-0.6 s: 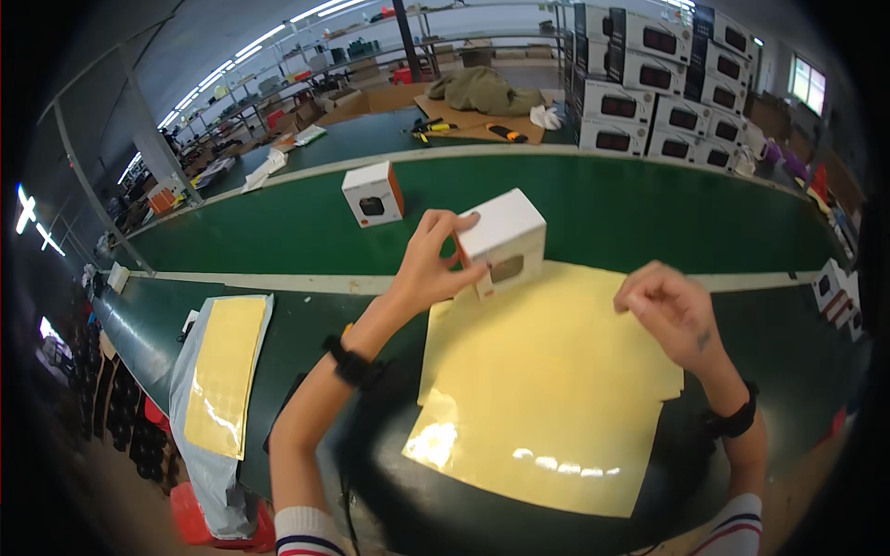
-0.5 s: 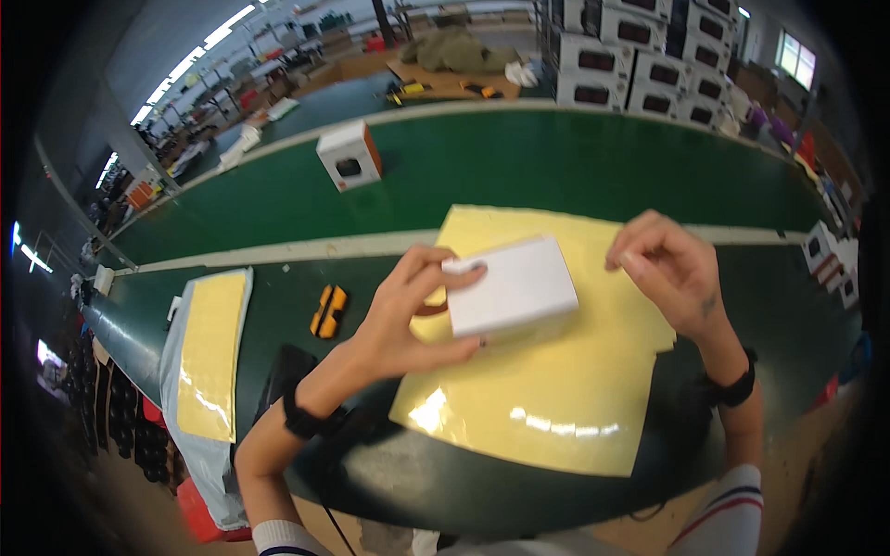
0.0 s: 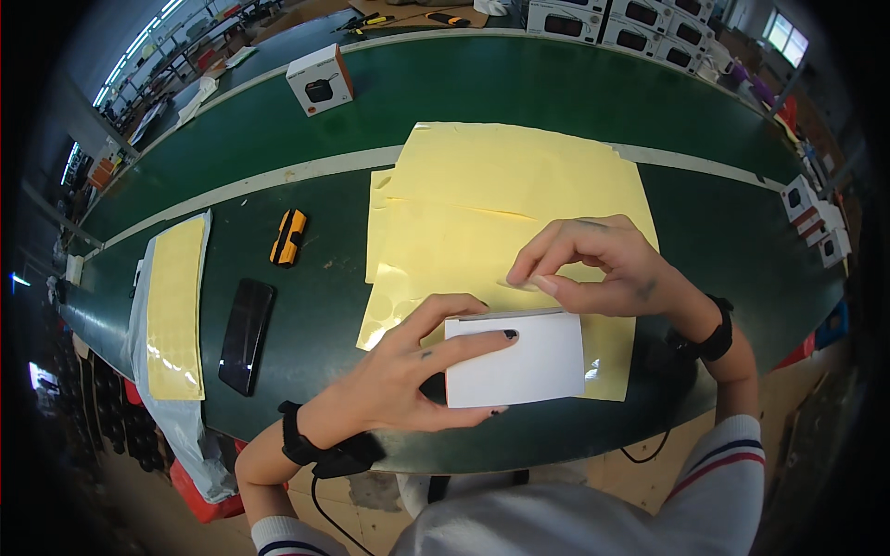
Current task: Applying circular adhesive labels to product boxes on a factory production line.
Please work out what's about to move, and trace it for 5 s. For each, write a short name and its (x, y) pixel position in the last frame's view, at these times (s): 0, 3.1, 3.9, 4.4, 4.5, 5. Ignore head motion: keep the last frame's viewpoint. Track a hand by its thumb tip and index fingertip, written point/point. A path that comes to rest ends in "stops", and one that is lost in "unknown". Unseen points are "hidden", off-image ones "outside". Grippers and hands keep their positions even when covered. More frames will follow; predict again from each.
yellow label backing sheet: (487, 309) (502, 297) (484, 268) (493, 267) (496, 269) (483, 249)
left hand: (484, 405)/(514, 340) (430, 299)/(378, 212) (393, 268)/(397, 230) (406, 271)/(416, 242) (407, 272)/(417, 245) (402, 286)/(410, 264)

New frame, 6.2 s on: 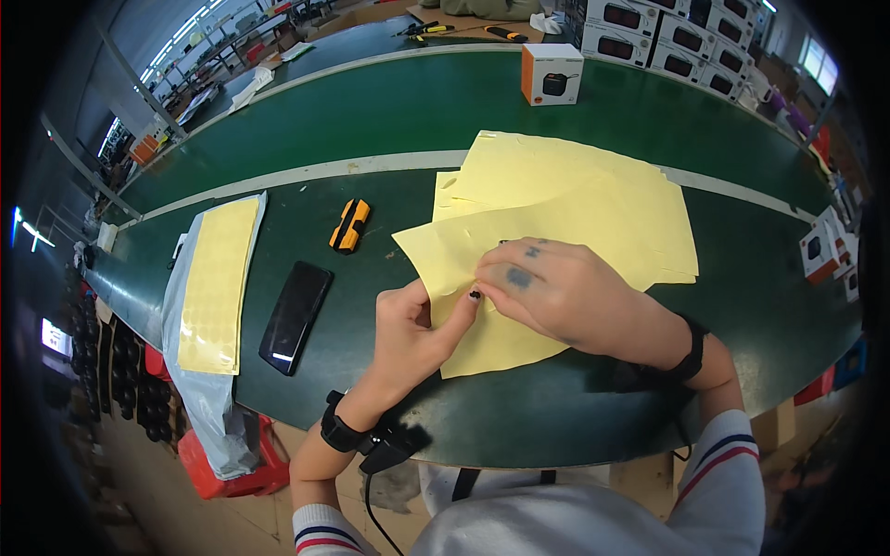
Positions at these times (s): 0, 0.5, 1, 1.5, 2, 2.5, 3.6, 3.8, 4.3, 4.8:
white and orange product box: (552, 75) (552, 75) (552, 75) (552, 75) (552, 75) (552, 75) (632, 87) (639, 90) (618, 109) (532, 331)
yellow label backing sheet: (526, 289) (523, 295) (524, 301) (527, 308) (533, 310) (532, 307) (559, 279) (556, 288) (563, 324) (568, 370)
left hand: (472, 297)/(473, 276) (476, 293)/(480, 273) (474, 293)/(481, 271) (476, 292)/(484, 273) (477, 297)/(489, 275) (474, 291)/(484, 267) (474, 282)/(466, 257) (477, 285)/(467, 261) (486, 294)/(453, 245) (535, 361)/(496, 266)
right hand: (497, 299)/(493, 281) (506, 278)/(506, 265) (505, 282)/(498, 272) (504, 281)/(502, 269) (511, 262)/(510, 253) (505, 286)/(503, 262) (629, 51)/(631, 51) (636, 56)/(639, 56) (624, 67)/(626, 64) (519, 277)/(523, 260)

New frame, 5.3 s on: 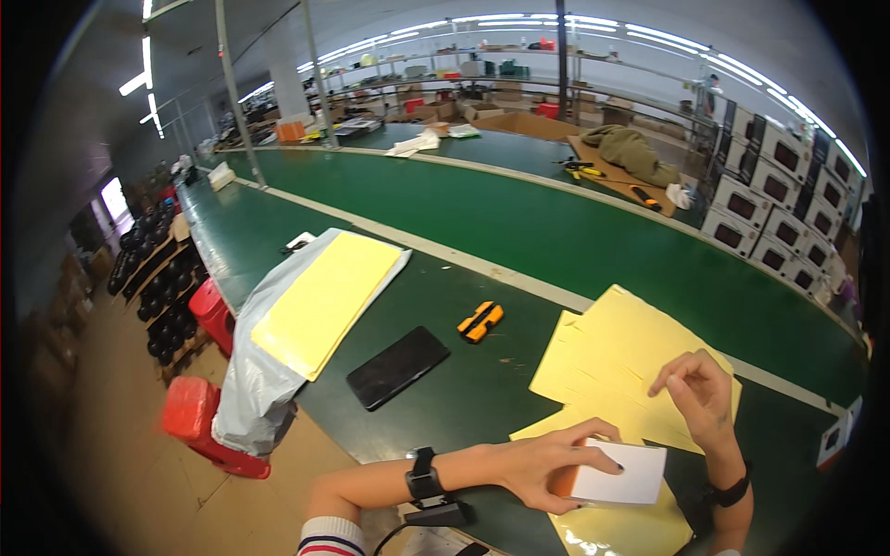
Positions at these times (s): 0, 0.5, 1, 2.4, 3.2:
white and orange product box: (612, 473) (607, 478) (598, 478) (636, 454) (716, 476)
left hand: (571, 504)/(615, 473) (586, 505)/(607, 473) (573, 507)/(596, 475) (554, 511)/(592, 483) outside/(659, 459)
right hand: (672, 380)/(674, 381) (641, 386)/(644, 387) (640, 402)/(646, 400) (629, 456)/(637, 453) (639, 510)/(667, 460)

